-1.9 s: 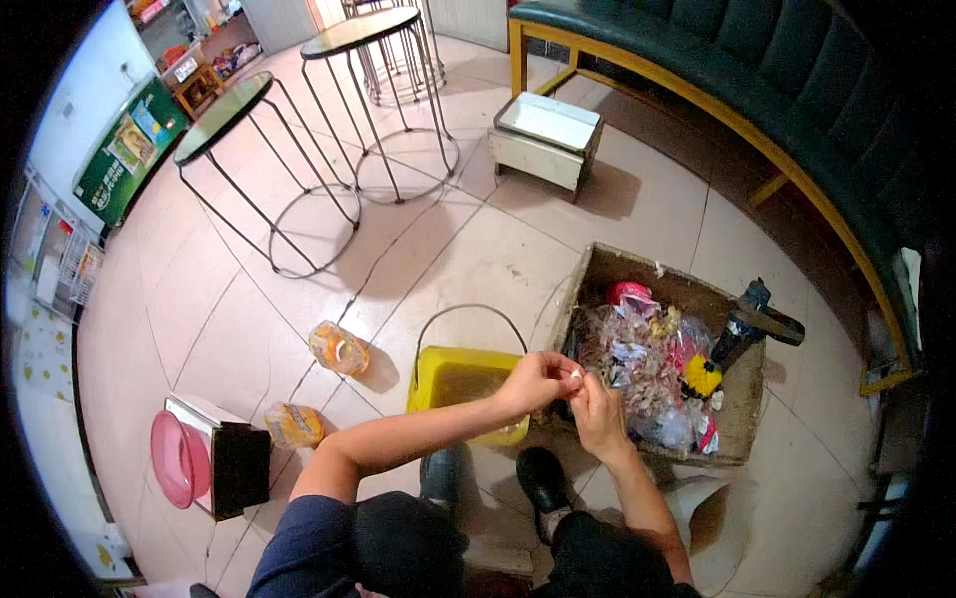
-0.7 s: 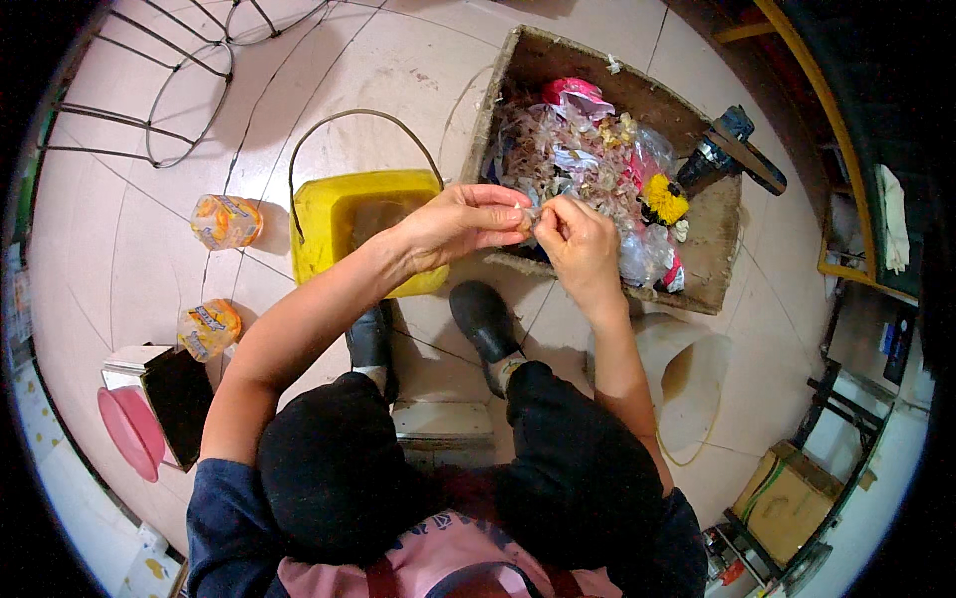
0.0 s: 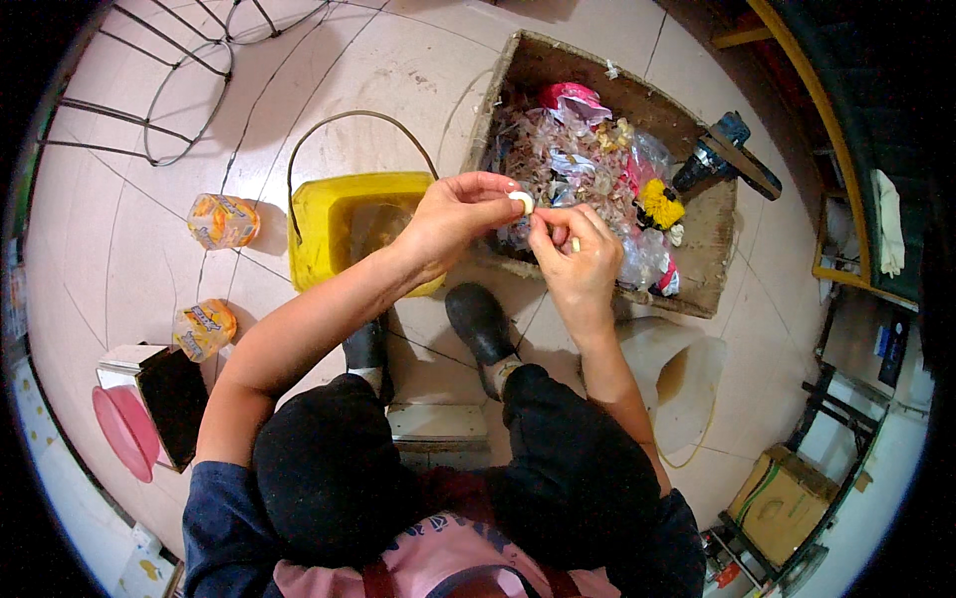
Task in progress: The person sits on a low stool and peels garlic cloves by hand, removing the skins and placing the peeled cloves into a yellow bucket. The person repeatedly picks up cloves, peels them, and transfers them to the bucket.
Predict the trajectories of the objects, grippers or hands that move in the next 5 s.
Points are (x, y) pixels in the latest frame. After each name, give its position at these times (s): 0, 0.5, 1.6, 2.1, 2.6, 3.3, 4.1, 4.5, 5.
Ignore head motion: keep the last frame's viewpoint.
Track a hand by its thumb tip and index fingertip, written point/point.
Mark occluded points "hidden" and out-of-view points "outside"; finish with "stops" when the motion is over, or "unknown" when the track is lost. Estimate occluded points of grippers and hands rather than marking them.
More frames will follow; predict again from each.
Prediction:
garlic clove: (521, 202) (526, 204) (523, 206) (530, 212) (594, 220) hidden hidden hidden hidden
garlic clove: hidden hidden hidden hidden hidden hidden (533, 187) (544, 205) (540, 215)
handful of peeled garlic cloves: (575, 245) (591, 246) hidden (595, 217) (586, 246) (583, 241) (579, 236) hidden hidden
left hand: (516, 207)/(516, 194) (514, 204)/(527, 189) (522, 208)/(527, 198) (533, 215)/(540, 201) (434, 234)/(438, 240) (397, 269)/(397, 265) (519, 184)/(526, 185) (539, 208)/(532, 203) (532, 216)/(526, 214)
right hand: (538, 221)/(546, 220) (549, 224)/(554, 214) (541, 224)/(548, 218) (576, 209)/(596, 199) (572, 220)/(573, 215) (523, 237)/(526, 236) (540, 206)/(547, 197) (552, 216)/(549, 223) (547, 215)/(552, 223)

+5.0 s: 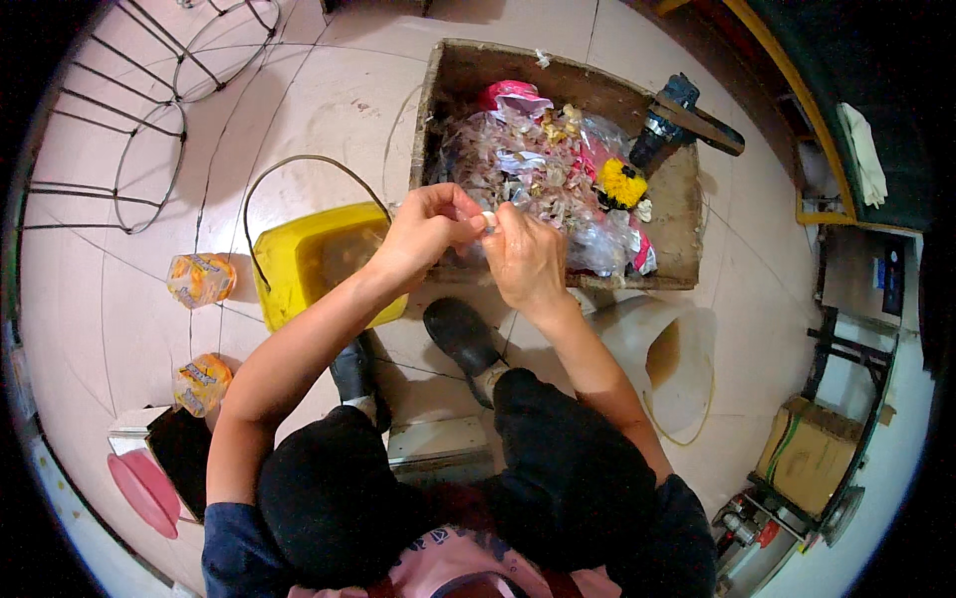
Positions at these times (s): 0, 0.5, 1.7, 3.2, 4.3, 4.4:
left hand: (481, 224)/(475, 223) (480, 216)/(488, 207) (483, 226)/(485, 222) (481, 240)/(490, 219) (488, 241)/(490, 214) (487, 242)/(489, 209)
right hand: (494, 220)/(503, 226) (499, 221)/(507, 222) (494, 242)/(503, 241) (517, 225)/(528, 224) (530, 216)/(539, 214) (529, 218)/(537, 214)

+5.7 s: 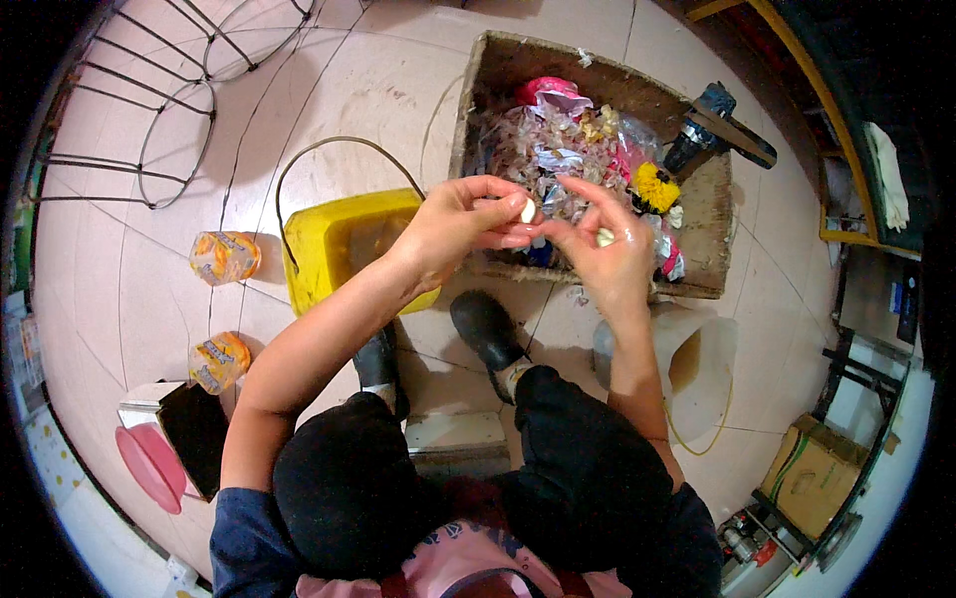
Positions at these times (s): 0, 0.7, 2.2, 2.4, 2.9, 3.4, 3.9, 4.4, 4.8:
left hand: (522, 200)/(527, 201) (374, 284)/(382, 271) (533, 216)/(528, 208) (538, 204)/(543, 198) (530, 200)/(535, 186) (531, 194)/(537, 197) (533, 201)/(543, 198) (540, 215)/(544, 206) (534, 214)/(536, 192)
right hand: (548, 222)/(569, 203) (557, 214)/(566, 236) (540, 217)/(546, 219) (553, 208)/(558, 194) (558, 212)/(559, 204) (553, 219)/(569, 221) (560, 217)/(568, 203) (546, 215)/(566, 222) (552, 221)/(558, 222)

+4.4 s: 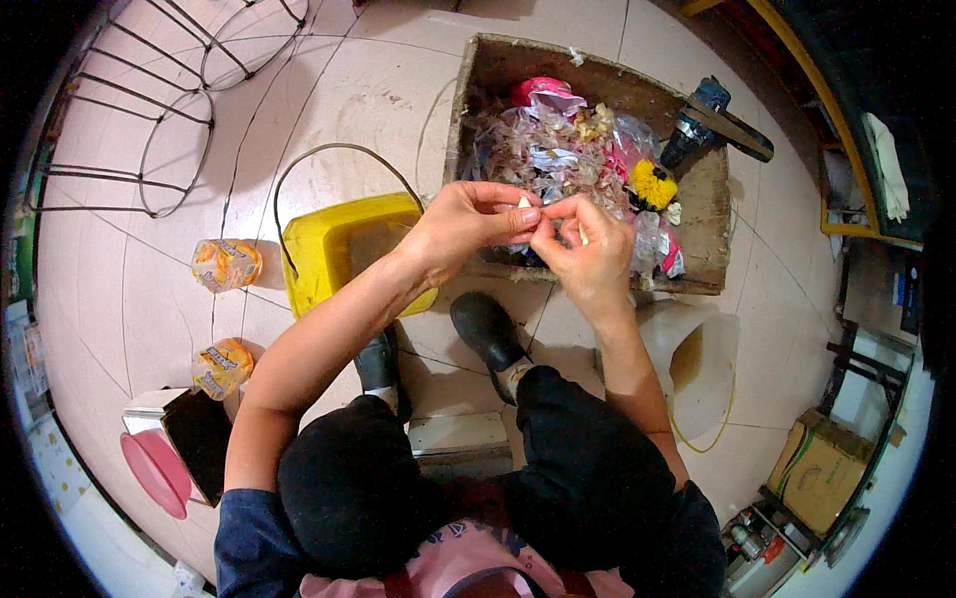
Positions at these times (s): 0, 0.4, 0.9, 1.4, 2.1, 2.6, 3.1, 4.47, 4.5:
handful of peeled garlic cloves: (584, 236) (593, 232) (601, 221) (597, 231) (593, 224) (570, 234) (560, 257) (418, 268) (418, 267)
left hand: (531, 215)/(536, 206) (525, 214)/(527, 192) (524, 217)/(530, 201) (517, 220)/(522, 191) (523, 224)/(528, 192) (514, 197)/(521, 197) (357, 286)/(367, 275) (374, 254)/(388, 248) (373, 255)/(388, 253)
right hand: (537, 214)/(557, 220) (544, 221)/(550, 221) (559, 211)/(567, 198) (549, 216)/(552, 211) (549, 213)/(560, 212) (533, 221)/(543, 204) (546, 217)/(542, 232) (385, 273)/(388, 263) (384, 272)/(387, 262)

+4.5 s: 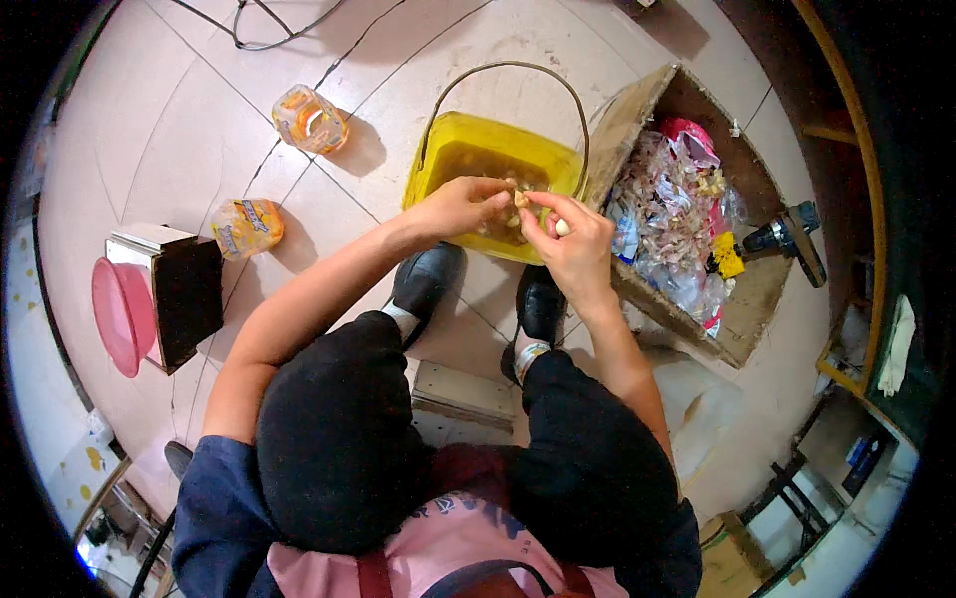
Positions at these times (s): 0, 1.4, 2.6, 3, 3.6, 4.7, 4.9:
garlic clove: (520, 199) (520, 216) (528, 196) (540, 201) (533, 215) (555, 206) (548, 231)
handful of peeled garlic cloves: (562, 226) (559, 245) (571, 235) (603, 220) (583, 230) (602, 237) (637, 224)
left hand: (515, 191)/(516, 196) (520, 195)/(528, 209) (526, 187)/(530, 182) (542, 212)/(541, 189) (532, 219)/(539, 178) (541, 207)/(547, 189) (542, 231)/(556, 201)
right hand: (527, 213)/(533, 205) (539, 222)/(546, 218) (544, 216)/(551, 211) (570, 207)/(579, 206) (552, 218)/(562, 211) (565, 212)/(578, 209) (613, 199)/(622, 192)

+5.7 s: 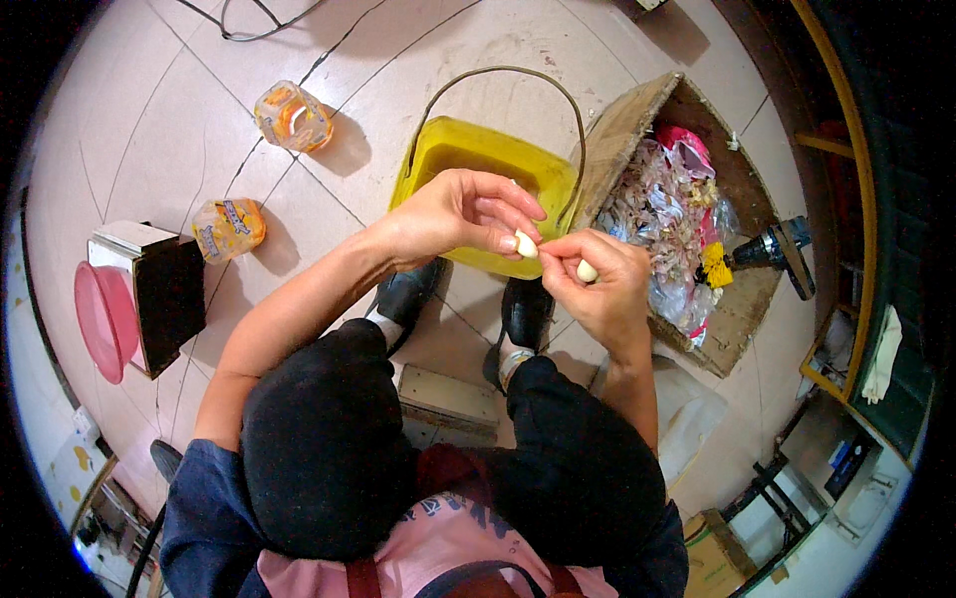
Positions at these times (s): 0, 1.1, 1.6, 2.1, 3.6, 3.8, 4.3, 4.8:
clear plastic jar with orange and blue label: (229, 229) (229, 229) (229, 229) (229, 229) (366, 221) (598, 356) (587, 333) (594, 335)
garlic clove: (526, 244) (534, 233) (464, 197) (312, 154) hidden hidden hidden hidden
handful of peeled garlic cloves: (587, 271) (574, 260) (510, 214) (347, 150) hidden hidden hidden hidden
left hand: (516, 246)/(537, 215) (523, 242)/(523, 229) (455, 184)/(458, 190) (297, 155)/(312, 153) (330, 258)/(333, 266) (430, 212)/(414, 223) (454, 225)/(460, 200) (490, 237)/(484, 231)
right hand: (546, 258)/(553, 251) (531, 251)/(545, 228) (471, 213)/(470, 184) (319, 165)/(315, 144) (425, 346)/(420, 330) (589, 422)/(597, 415) (564, 381)/(571, 375) (548, 376)/(549, 369)

